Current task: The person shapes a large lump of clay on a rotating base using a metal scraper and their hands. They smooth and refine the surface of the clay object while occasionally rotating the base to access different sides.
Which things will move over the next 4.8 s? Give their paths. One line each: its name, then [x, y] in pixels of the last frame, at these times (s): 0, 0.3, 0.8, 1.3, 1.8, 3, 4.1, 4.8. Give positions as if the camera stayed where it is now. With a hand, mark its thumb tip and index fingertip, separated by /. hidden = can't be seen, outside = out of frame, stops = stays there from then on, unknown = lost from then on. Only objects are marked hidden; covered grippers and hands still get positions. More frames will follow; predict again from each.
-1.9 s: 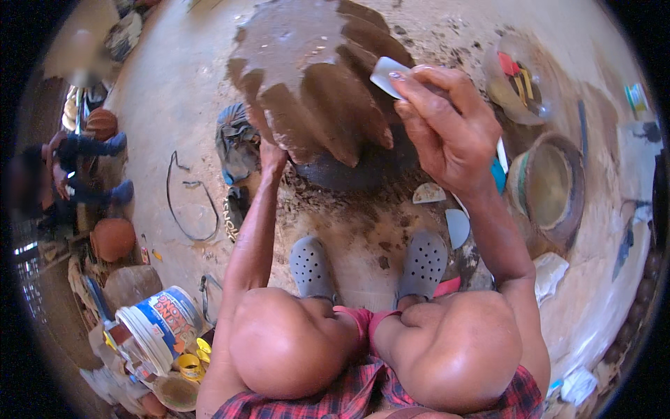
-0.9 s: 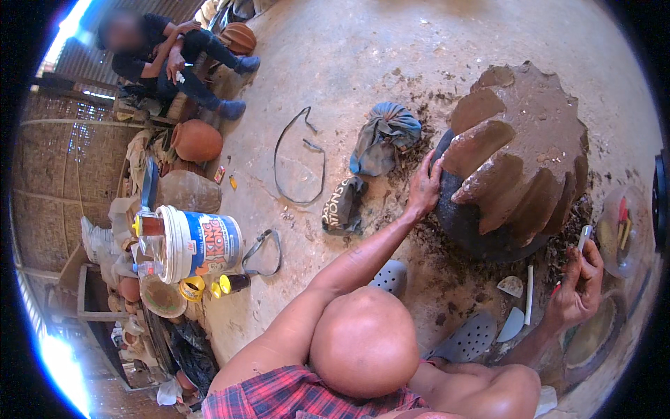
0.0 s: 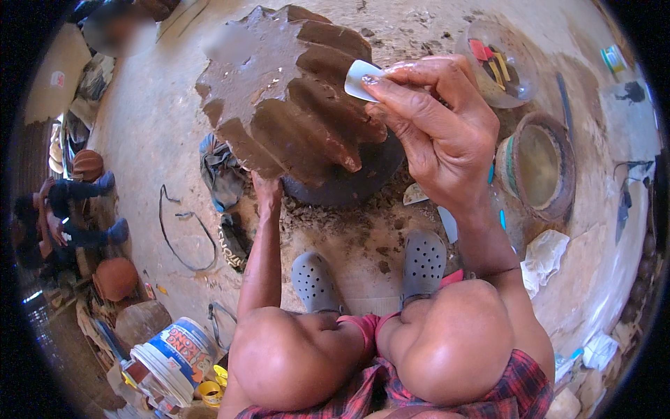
small pale scraper: [364, 81] [340, 81] [323, 81] [369, 142] [335, 94] [360, 125] [363, 159] [372, 155]
large fluted brown clay piece: [291, 92] [293, 92] [290, 95] [288, 115] stops
dark round rotating base: [337, 176] [342, 173] [339, 180] [338, 180] [338, 184] [334, 185] [339, 142] [346, 140]
left hand: [274, 164]/[270, 157] [275, 155]/[267, 144] [278, 159]/[268, 145] [275, 161]/[270, 152] [274, 161]/[269, 150] [272, 160]/[267, 151] [255, 180]/[253, 170] [258, 189]/[257, 178]
right hand: [383, 111]/[372, 86] [360, 107]/[339, 85] [346, 114]/[321, 92] [381, 158]/[366, 138] [359, 132]/[330, 107] [375, 151]/[358, 133] [368, 169]/[365, 153] [376, 168]/[373, 157]

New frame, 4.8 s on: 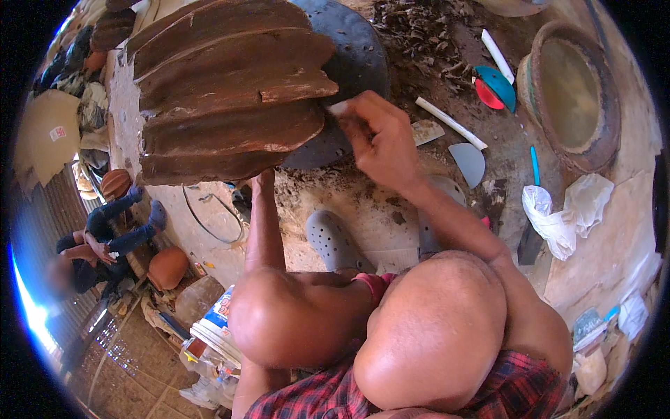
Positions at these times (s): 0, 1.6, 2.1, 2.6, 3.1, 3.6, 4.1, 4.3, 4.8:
small pale scraper: [338, 109] [246, 139] [339, 134] [339, 106] [253, 61] [257, 71] [282, 73] [286, 73] [354, 88]
large fluted brown clay piece: [225, 92] [225, 92] [225, 92] [225, 92] [238, 98] [237, 133] [242, 142] stops
dark round rotating base: [340, 82] [331, 129] [343, 115] [342, 107] [349, 109] [348, 115] [349, 117] stops
left hand: [260, 158]/[257, 147] [265, 131]/[262, 116] [259, 125]/[257, 117] [265, 128]/[259, 121] [275, 128]/[264, 119] [258, 124]/[253, 119] [258, 126]/[255, 121] [259, 123]/[253, 119] [268, 126]/[260, 121]
right hand: [348, 122]/[339, 112] [267, 114]/[230, 130] [354, 125]/[335, 125] [344, 116]/[341, 111] [297, 57]/[243, 70] [295, 55]/[250, 73] [324, 75]/[282, 79] [326, 69]/[286, 71] [380, 94]/[350, 90]

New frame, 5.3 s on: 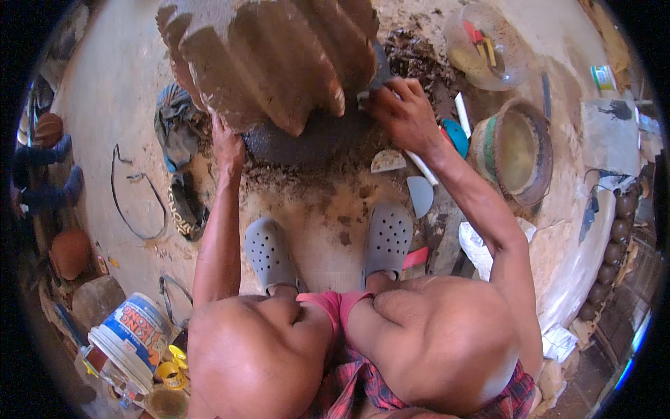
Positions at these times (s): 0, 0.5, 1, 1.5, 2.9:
small pale scraper: [365, 100] outside [365, 82] [331, 27] outside
large fluted brown clay piece: [270, 58] [287, 54] [274, 74] stops
left hand: [233, 123]/[227, 107] [232, 104]/[222, 102] [236, 107]/[224, 105] [232, 106]/[225, 102] [237, 112]/[230, 103]
right hand: [382, 116]/[367, 102] [349, 1]/outside [383, 102]/[368, 85] [365, 41]/[336, 27] [328, 35]/[305, 5]

